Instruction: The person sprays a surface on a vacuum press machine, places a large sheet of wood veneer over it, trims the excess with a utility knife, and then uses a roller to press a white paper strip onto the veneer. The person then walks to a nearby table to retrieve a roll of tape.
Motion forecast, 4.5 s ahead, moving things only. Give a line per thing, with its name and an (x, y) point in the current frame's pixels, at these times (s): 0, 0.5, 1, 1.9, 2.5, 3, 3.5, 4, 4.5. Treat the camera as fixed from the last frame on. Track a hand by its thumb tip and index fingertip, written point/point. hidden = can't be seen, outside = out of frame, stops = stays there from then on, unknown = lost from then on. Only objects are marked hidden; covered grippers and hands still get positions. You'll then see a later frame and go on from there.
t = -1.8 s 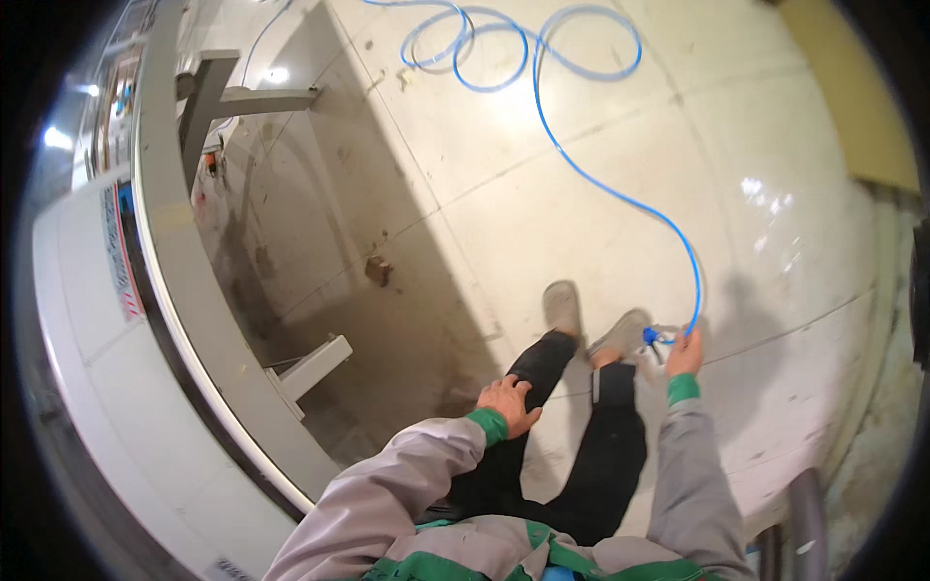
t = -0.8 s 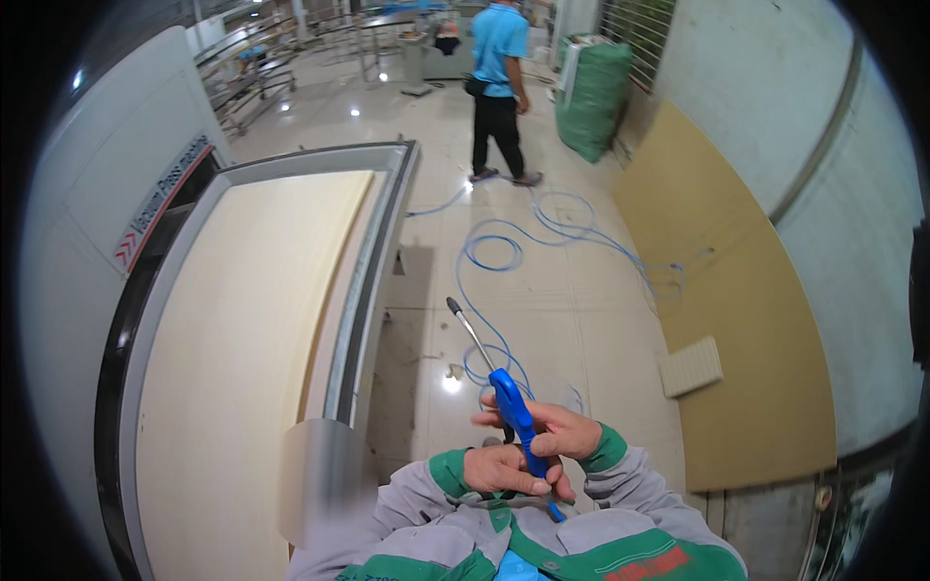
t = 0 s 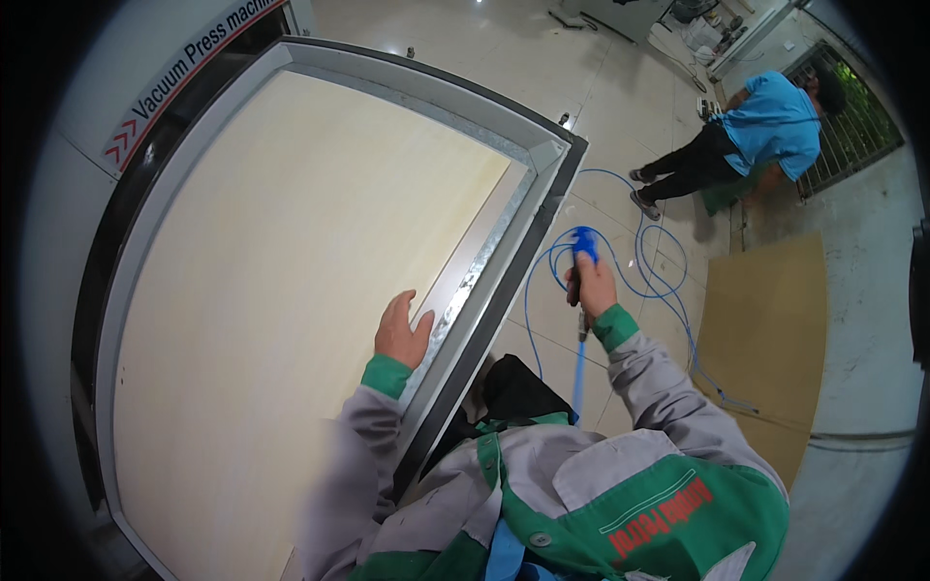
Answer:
blue air blow gun with hose: (584, 244) (547, 190) (383, 98) (316, 129) (486, 355) (390, 484) (351, 478) (257, 482) (176, 544)
left hand: (429, 316)/(412, 292) (481, 184)/(453, 157) (349, 240)/(308, 237) (362, 221)/(318, 224) (383, 330)/(344, 309) (285, 516)/(262, 522) (295, 509)/(269, 508) outside outside
right hand: (569, 263)/(563, 281) (556, 190)/(559, 206) (386, 96)/(395, 116) (320, 124)/(334, 141) (495, 355)/(507, 369) (390, 463)/(406, 466) (353, 483)/(358, 490) (260, 485)/(275, 491) (175, 544)/(187, 546)

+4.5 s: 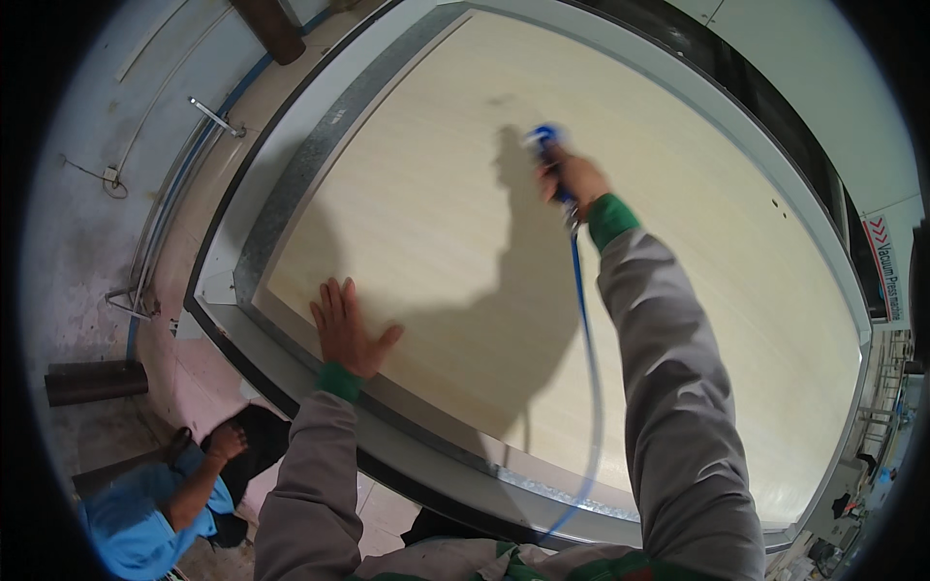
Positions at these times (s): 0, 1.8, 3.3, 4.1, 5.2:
blue air blow gun with hose: (546, 144) (498, 576) hidden hidden hidden
large wood veneer sheet: hidden hidden hidden (246, 180) (227, 154)
left hand: (397, 327)/(347, 280) (377, 521)/(371, 503) (196, 369)/(201, 366) (209, 260)/(212, 265) (170, 266)/(170, 268)
right hand: (548, 142)/(542, 173) outside (481, 413)/(502, 414) (238, 287)/(249, 291) (269, 124)/(279, 121)

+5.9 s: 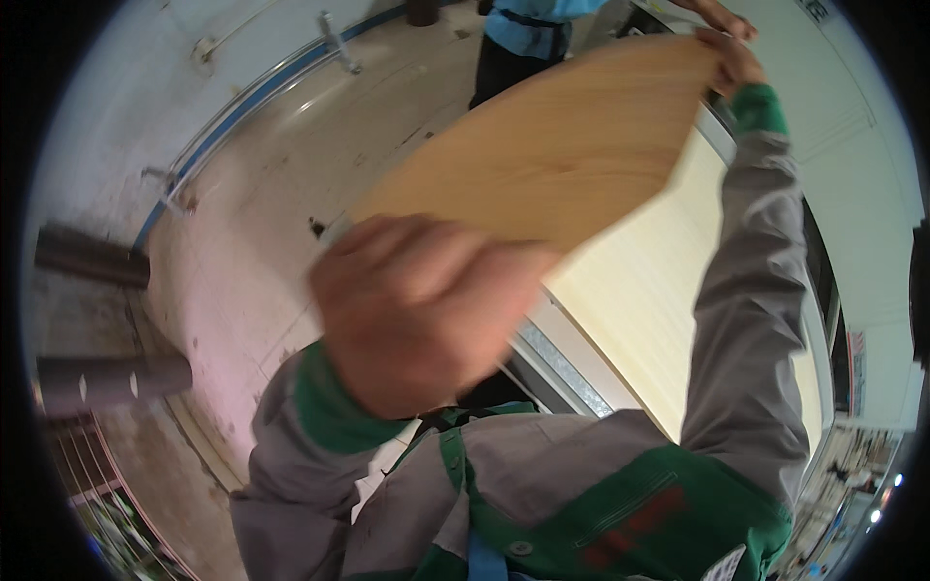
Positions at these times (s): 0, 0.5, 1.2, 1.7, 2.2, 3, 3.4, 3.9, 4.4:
large wood veneer sheet: (545, 153) (715, 211) (797, 319) (805, 413) (823, 458) outside (792, 550) (794, 533) (823, 504)
left hand: (502, 268)/(525, 255) (732, 477)/(750, 485) (534, 539)/(523, 530) outside outside outside outside/(761, 575) outside/(771, 580) (806, 580)/(809, 575)
right hand: (698, 24)/(698, 32) (885, 179)/(874, 180) (865, 438)/(860, 439) (844, 511)/(838, 513) (842, 524)/(836, 527) unknown

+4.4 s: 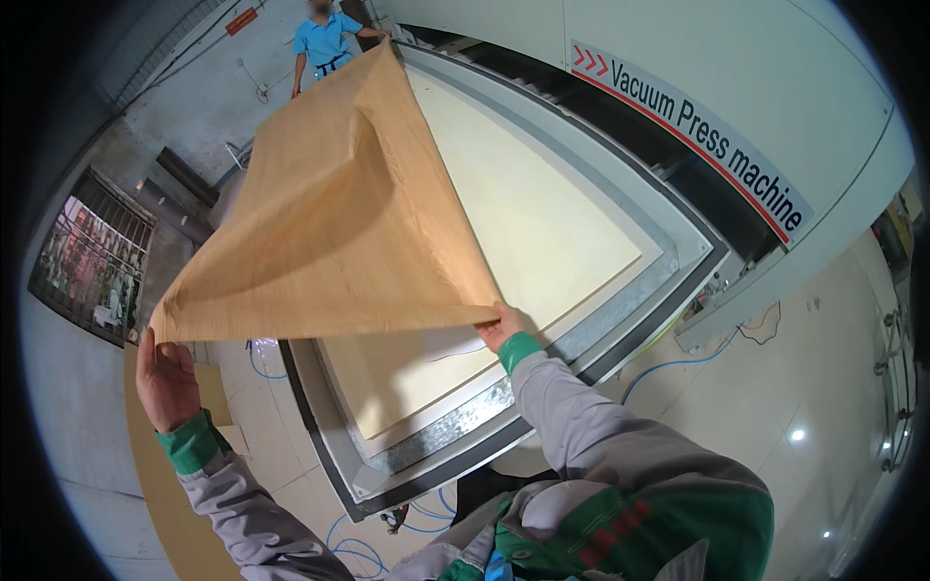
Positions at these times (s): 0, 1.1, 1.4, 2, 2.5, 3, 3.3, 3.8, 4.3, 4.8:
large wood veneer sheet: (341, 218) (430, 235) (425, 244) (456, 310) (471, 325) (438, 321) (440, 283) (449, 271) (440, 279) (453, 336)
left hand: (145, 334)/(154, 321) (362, 442)/(373, 439) (316, 468)/(329, 459) (306, 486)/(316, 489) (331, 499)/(341, 503) (309, 517)/(322, 513) (309, 508)/(326, 518) (316, 499)/(334, 506) (335, 514)/(353, 514) (351, 513)/(362, 507)
right hand: (504, 293)/(491, 299) (634, 265)/(626, 265) (640, 264)/(636, 265) (652, 276)/(649, 280) (664, 287)/(663, 290) (669, 299)/(671, 299) (659, 302)/(662, 300) (606, 250)/(632, 234) (610, 249)/(637, 233) (421, 381)/(436, 339)

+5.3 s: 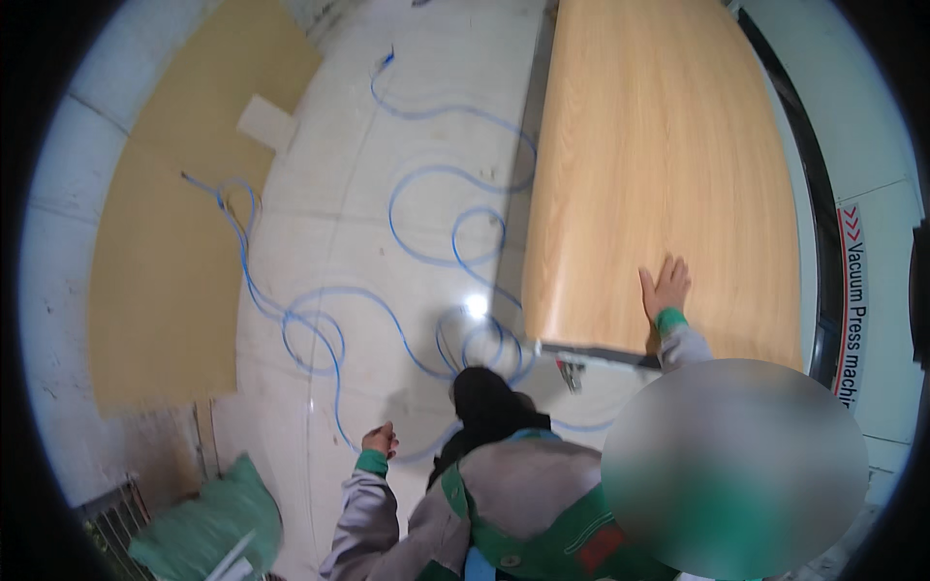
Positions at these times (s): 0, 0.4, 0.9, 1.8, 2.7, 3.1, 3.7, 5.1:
left hand: (391, 421)/(392, 430) (313, 275)/(312, 280) (300, 211)/(301, 228) outside/(399, 5) outside outside outside outside
right hand: (643, 273)/(673, 256) (630, 231)/(651, 226) (446, 202)/(452, 202) (481, 34)/(486, 39) outside outside outside outside

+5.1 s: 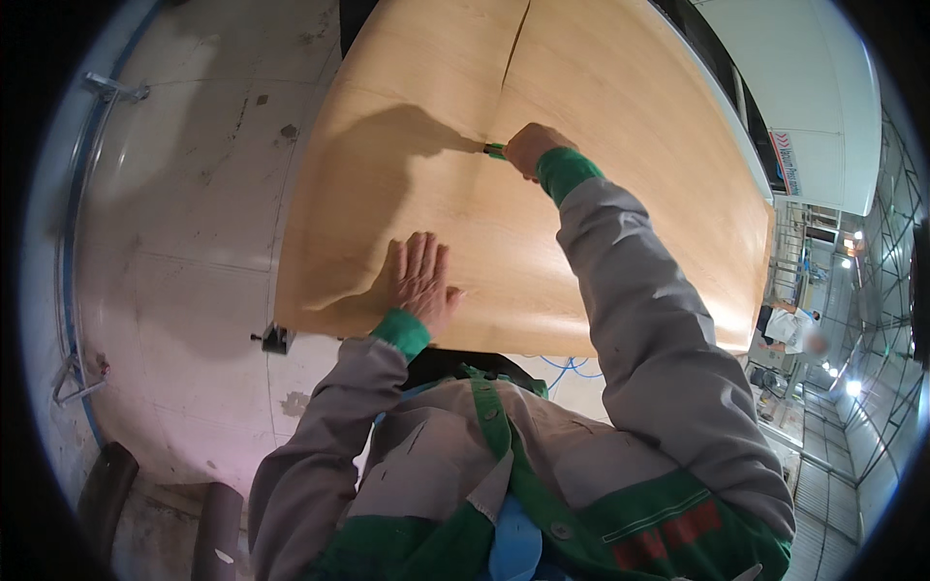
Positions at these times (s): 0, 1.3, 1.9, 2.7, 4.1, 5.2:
green utility knife: (500, 151) (564, 292) (481, 223) (611, 261) (708, 305) (741, 332)
left hand: (460, 292)/(445, 244) (464, 231)/(441, 204) (443, 230)/(428, 235) (443, 245)/(414, 231) (591, 419)/(578, 422) (720, 356)/(698, 355)
right hand: (515, 154)/(522, 166) (575, 316)/(576, 299) (498, 237)/(481, 220) (622, 268)/(610, 257) (714, 308)/(708, 301) (744, 334)/(740, 329)

